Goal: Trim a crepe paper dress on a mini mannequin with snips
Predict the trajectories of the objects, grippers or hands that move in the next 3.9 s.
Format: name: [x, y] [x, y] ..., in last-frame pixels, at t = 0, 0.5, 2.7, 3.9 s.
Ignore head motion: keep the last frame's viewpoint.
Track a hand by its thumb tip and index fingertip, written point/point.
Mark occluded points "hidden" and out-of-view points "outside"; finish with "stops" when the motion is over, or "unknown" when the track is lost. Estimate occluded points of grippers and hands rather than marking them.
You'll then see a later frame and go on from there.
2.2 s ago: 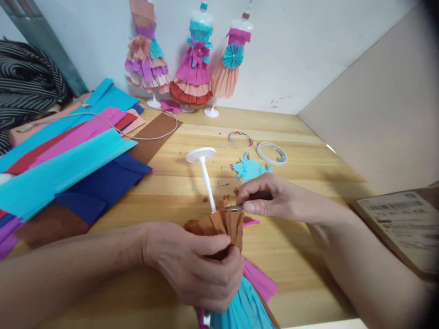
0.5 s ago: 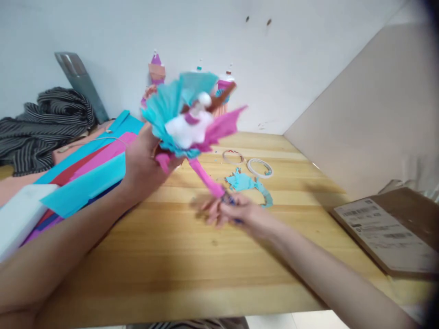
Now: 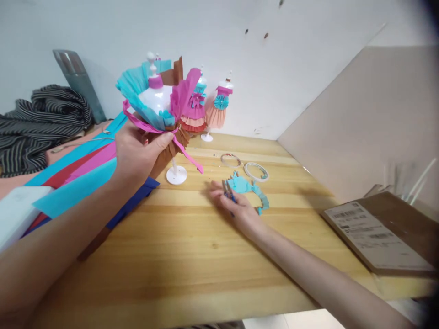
mini mannequin in brown, turquoise and pink crepe dress: [165, 126] [153, 118] [167, 130] [176, 139]
blue-handled thread snips: [230, 194] [224, 155] [296, 217] [296, 217]
bunch of turquoise crepe paper scraps: [245, 187] [230, 189] [243, 188] hidden
left hand: [173, 134]/[167, 126] [170, 125]/[154, 115] [177, 138]/[171, 129] [184, 146]/[179, 139]
right hand: [214, 199]/[207, 200] [209, 156]/[205, 157] [233, 204]/[235, 178] unknown

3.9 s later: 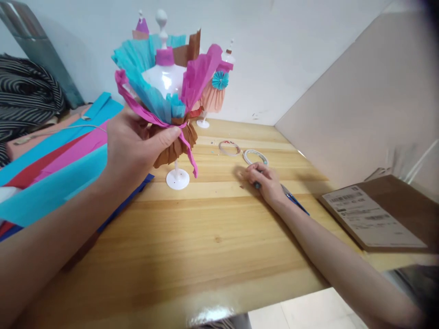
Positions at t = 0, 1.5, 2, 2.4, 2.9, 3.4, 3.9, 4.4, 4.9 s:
mini mannequin in brown, turquoise and pink crepe dress: [171, 121] [174, 124] [173, 122] [173, 120] [173, 117] [175, 126] [176, 125] [178, 126] [189, 113]
blue-handled thread snips: [296, 201] [296, 201] [296, 201] [296, 201] [296, 201] [296, 201] [290, 190] [284, 181] [254, 91]
bunch of turquoise crepe paper scraps: hidden [267, 178] [250, 181] [248, 182] [260, 180] [251, 169] [237, 159] stops

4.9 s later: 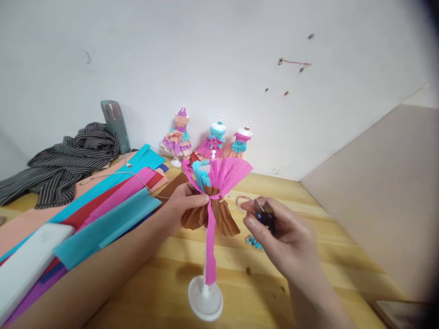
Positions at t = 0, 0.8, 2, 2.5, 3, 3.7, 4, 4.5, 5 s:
mini mannequin in brown, turquoise and pink crepe dress: [211, 197] [212, 204] [201, 197] [206, 195] [211, 201] [213, 202] [214, 203] [214, 206] [216, 208]
blue-handled thread snips: [264, 216] [244, 218] [248, 242] [279, 263] [248, 220] [251, 200] [244, 196] [245, 196] [238, 197]
left hand: [212, 199]/[218, 191] [209, 204]/[214, 200] [197, 196]/[203, 192] [212, 197]/[211, 187] [220, 204]/[216, 194] [217, 204]/[219, 192] [214, 205]/[216, 195] [213, 206]/[216, 194] [216, 210]/[218, 199]
right hand: [247, 217]/[243, 213] [230, 217]/[221, 212] [241, 249]/[251, 262] [262, 257]/[258, 263] [230, 214]/[229, 221] [227, 196]/[230, 200] [223, 195]/[228, 197] [223, 194]/[231, 198] [217, 195]/[221, 199]

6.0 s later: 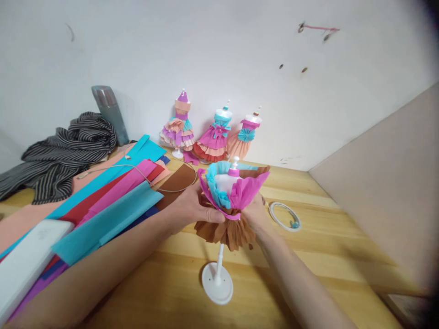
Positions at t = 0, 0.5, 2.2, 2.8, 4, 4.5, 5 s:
mini mannequin in brown, turquoise and pink crepe dress: [228, 216] [223, 211] [229, 207] [220, 228] stops
blue-handled thread snips: hidden hidden [246, 197] [234, 217] [249, 236] [250, 232] [252, 228]
left hand: [230, 222]/[231, 189] [229, 222]/[230, 203] [220, 205]/[214, 218] [222, 226]/[215, 235] [218, 231]/[218, 235] [208, 234]/[211, 235] unknown
right hand: [220, 194]/[226, 188] [219, 198]/[222, 192] [234, 201]/[231, 207] [222, 224]/[230, 233] [244, 238]/[237, 226] [216, 222]/[212, 224] [217, 223]/[213, 224]

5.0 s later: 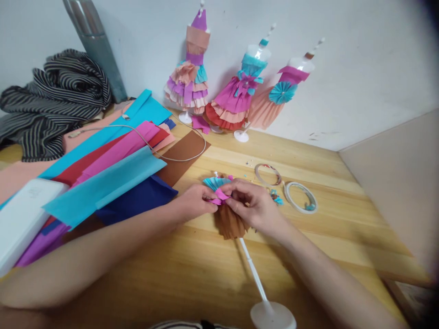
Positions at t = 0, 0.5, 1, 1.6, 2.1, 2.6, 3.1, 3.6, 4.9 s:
right hand: [225, 198]/[220, 198] [216, 197]/[215, 197] [219, 205]/[215, 206] [215, 201]/[220, 208] [223, 202]/[214, 200] [222, 198]/[216, 201] [224, 196]/[221, 198] [225, 205]/[227, 210] [232, 200]/[233, 207]

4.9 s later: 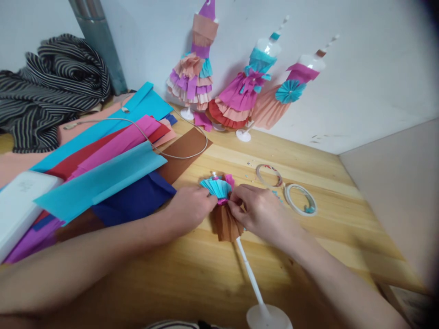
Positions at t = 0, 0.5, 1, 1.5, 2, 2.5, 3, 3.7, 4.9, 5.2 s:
mini mannequin in brown, turquoise and pink crepe dress: [223, 206] [225, 208] [224, 208] [226, 209] [228, 214] [226, 211] [226, 211] [239, 175] [263, 161] [270, 161]
left hand: [208, 203]/[209, 208] [210, 210]/[207, 212] [210, 213]/[209, 207] [213, 207]/[213, 209] [212, 213]/[210, 215] [205, 207]/[209, 210] [211, 211]/[211, 214] [230, 166]/[237, 170] [248, 170]/[262, 159] [252, 189]/[270, 169]
right hand: [233, 200]/[234, 207] [242, 204]/[240, 212] [237, 207]/[233, 207] [231, 206]/[233, 210] [248, 206]/[250, 216] [281, 222]/[275, 226] [255, 253]/[263, 264] [244, 224]/[234, 236] [257, 196]/[258, 211] [250, 199]/[250, 219]

